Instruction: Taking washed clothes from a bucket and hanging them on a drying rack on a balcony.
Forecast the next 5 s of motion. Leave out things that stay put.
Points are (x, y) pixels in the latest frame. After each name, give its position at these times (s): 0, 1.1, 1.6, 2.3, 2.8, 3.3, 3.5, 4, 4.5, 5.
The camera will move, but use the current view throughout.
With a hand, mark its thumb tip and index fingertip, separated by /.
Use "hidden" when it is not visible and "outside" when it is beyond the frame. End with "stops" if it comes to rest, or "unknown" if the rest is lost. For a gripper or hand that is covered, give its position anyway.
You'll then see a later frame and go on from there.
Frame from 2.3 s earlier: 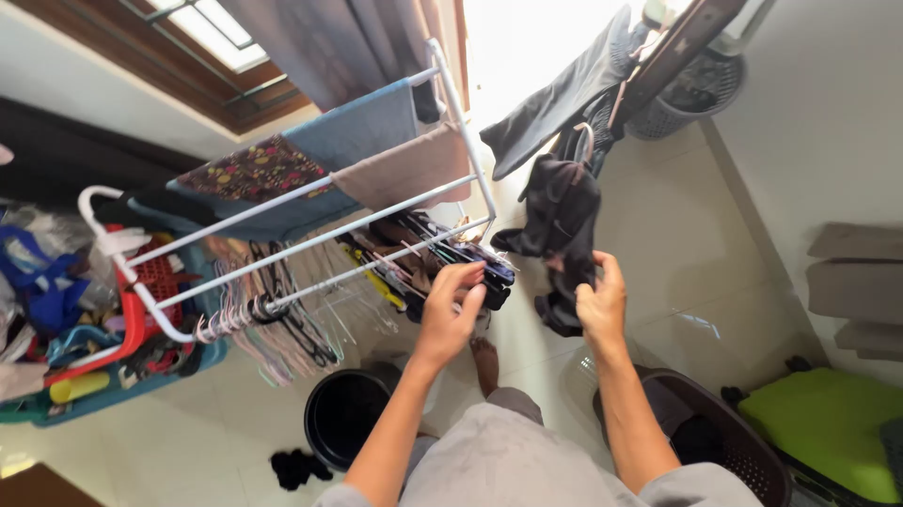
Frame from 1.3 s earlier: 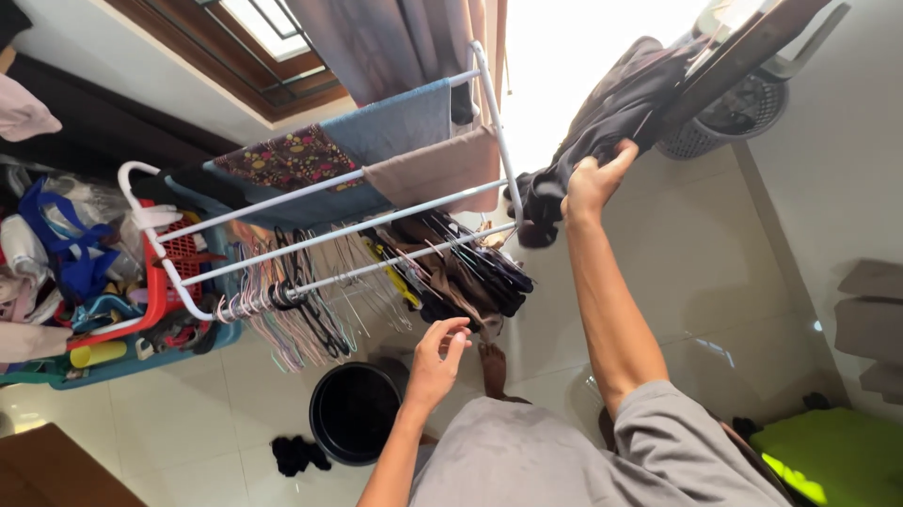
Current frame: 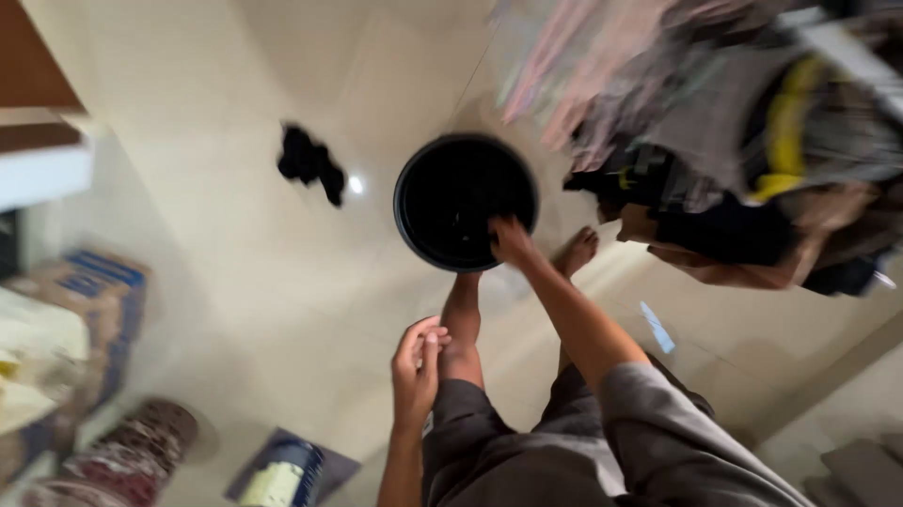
black trousers with elastic waistband: (473, 204) (489, 304) (559, 355) outside outside outside outside (486, 418) (623, 393) (604, 440)
left hand: (432, 332)/(438, 319) (504, 360)/(493, 329) (537, 410)/(508, 372) outside outside outside (247, 451)/(224, 438) (333, 420)/(321, 403) (563, 473)/(542, 475) outside
right hand: (493, 242)/(490, 231) (594, 320)/(575, 272) (650, 404)/(659, 396) outside outside outside unknown

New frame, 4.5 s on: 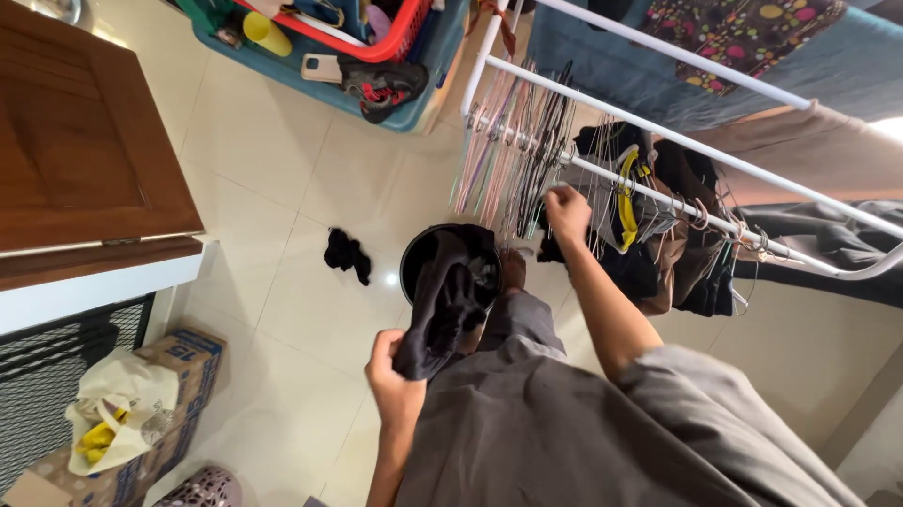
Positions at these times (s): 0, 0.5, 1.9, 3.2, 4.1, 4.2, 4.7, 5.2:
black trousers with elastic waistband: (444, 307) (437, 326) (474, 311) (497, 300) (387, 325) (361, 337) (260, 370) (302, 373)
pale lilac hanger: hidden hidden hidden (607, 188) (584, 310) (563, 327) (330, 295) (307, 315)
left hand: (420, 339)/(411, 339) (380, 380)/(374, 378) (437, 357)/(428, 345) (456, 333)/(453, 328) (329, 331)/(335, 295) (307, 321)/(314, 304) (99, 390)/(98, 355) (205, 363)/(219, 334)
right hand: (551, 193)/(551, 190) (537, 178)/(540, 176) (620, 205)/(631, 206) (610, 203)/(609, 191) (594, 348)/(595, 325) (564, 362)/(553, 341) (385, 319)/(352, 307) (360, 331)/(330, 312)

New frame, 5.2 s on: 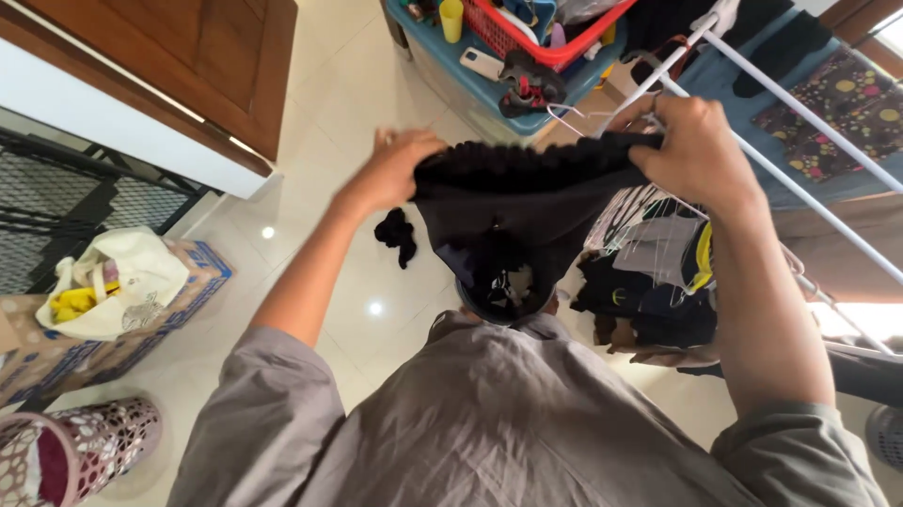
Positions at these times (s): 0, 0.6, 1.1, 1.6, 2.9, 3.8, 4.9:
black trousers with elastic waistband: (515, 197) (487, 273) (501, 250) (543, 228) (528, 246) (537, 270) outside
pale lilac hanger: (593, 121) (582, 256) (539, 302) (561, 284) (566, 223) (530, 239) outside
left hand: (404, 176)/(442, 150) (433, 266)/(432, 259) (496, 234)/(483, 214) (524, 225)/(544, 163) (498, 212)/(486, 183) (467, 227)/(429, 227) outside
right hand: (635, 145)/(620, 121) (567, 294)/(576, 286) (542, 317)/(537, 310) (561, 265)/(554, 249) (522, 293)/(532, 265) (623, 332)/(640, 274) outside

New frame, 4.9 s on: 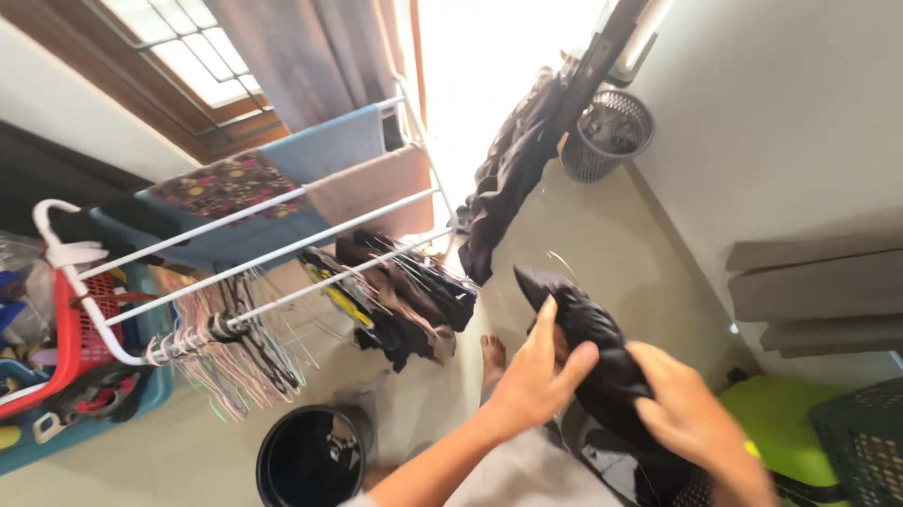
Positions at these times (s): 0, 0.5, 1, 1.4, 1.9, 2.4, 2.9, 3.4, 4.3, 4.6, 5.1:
black trousers with elastic waistband: (600, 366) (518, 303) (485, 310) (490, 279) (463, 235) (509, 169) (511, 202) (528, 206) stops
pale lilac hanger: (564, 275) (558, 209) (546, 175) hidden hidden hidden (595, 85) hidden hidden hidden hidden
wooden door with metal handle: (610, 49) (610, 49) (634, 26) (677, 12) (709, 4) outside outside (679, 6) hidden hidden hidden
left hand: (590, 356)/(549, 301) (581, 221)/(581, 207) (570, 191)/(565, 182) (600, 91)/(591, 82) (580, 43)/(571, 35) (588, 34)/(580, 29) (570, 105)/(570, 104) (511, 238)/(492, 207) outside outside/(306, 502) outside/(323, 505)
right hand: (641, 402)/(633, 348) (644, 116)/(649, 107) (627, 83)/(636, 65) (649, 80)/(657, 64) (655, 88)/(667, 68) (650, 83)/(659, 63) (646, 88)/(659, 66) (655, 103)/(672, 70) (336, 452)/(336, 446) (349, 438)/(352, 433) (343, 453)/(338, 441)

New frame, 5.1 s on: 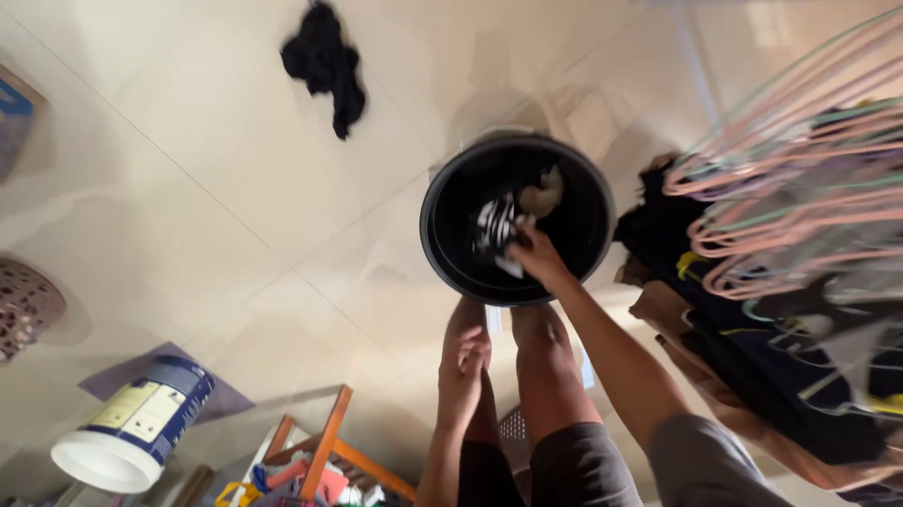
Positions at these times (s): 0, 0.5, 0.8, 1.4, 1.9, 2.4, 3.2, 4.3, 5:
black T-shirt with white lettering: (497, 230) (538, 383) (508, 413) outside hidden hidden hidden outside outside
small white cloth: hidden (546, 313) (560, 251) (541, 213) (526, 181) stops
left hand: (482, 345)/(484, 329) (529, 387)/(535, 352) (494, 481)/(499, 426) outside unknown
right hand: (512, 249)/(518, 222) outside/(561, 496) (618, 371)/(620, 336) outside unknown

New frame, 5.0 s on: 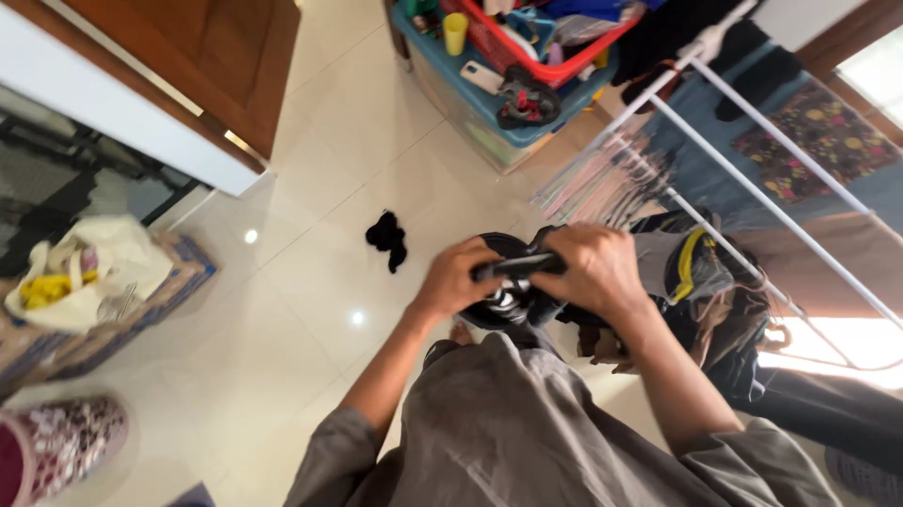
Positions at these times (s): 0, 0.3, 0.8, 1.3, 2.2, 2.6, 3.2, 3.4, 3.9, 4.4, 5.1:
black T-shirt with white lettering: (511, 282) (530, 268) (504, 273) (585, 262) (590, 222) (589, 203) (575, 233) (589, 241) (619, 238) (606, 251) (564, 266)
thin white wire hanger: hidden hidden hidden hidden (711, 248) (627, 268) (565, 286) (568, 306) (659, 258) (671, 242) (570, 287)
left hand: (506, 287)/(503, 259) (507, 302)/(493, 269) (450, 257)/(455, 248) (540, 255)/(540, 231) (562, 220)/(561, 204) (583, 205)/(574, 191) (579, 262)/(576, 253) (598, 290)/(612, 265) (614, 119)/(629, 130) (555, 161)/(564, 160) (562, 267)/(564, 253)
right hand: (540, 273)/(548, 248) (569, 252)/(563, 244) (558, 285)/(565, 277) (667, 252)/(654, 255) (708, 263)/(705, 273) (621, 313)/(632, 274) (550, 295)/(558, 280) (573, 294)/(575, 277) (583, 331)/(615, 331) (665, 331)/(716, 301) (593, 315)/(601, 330)

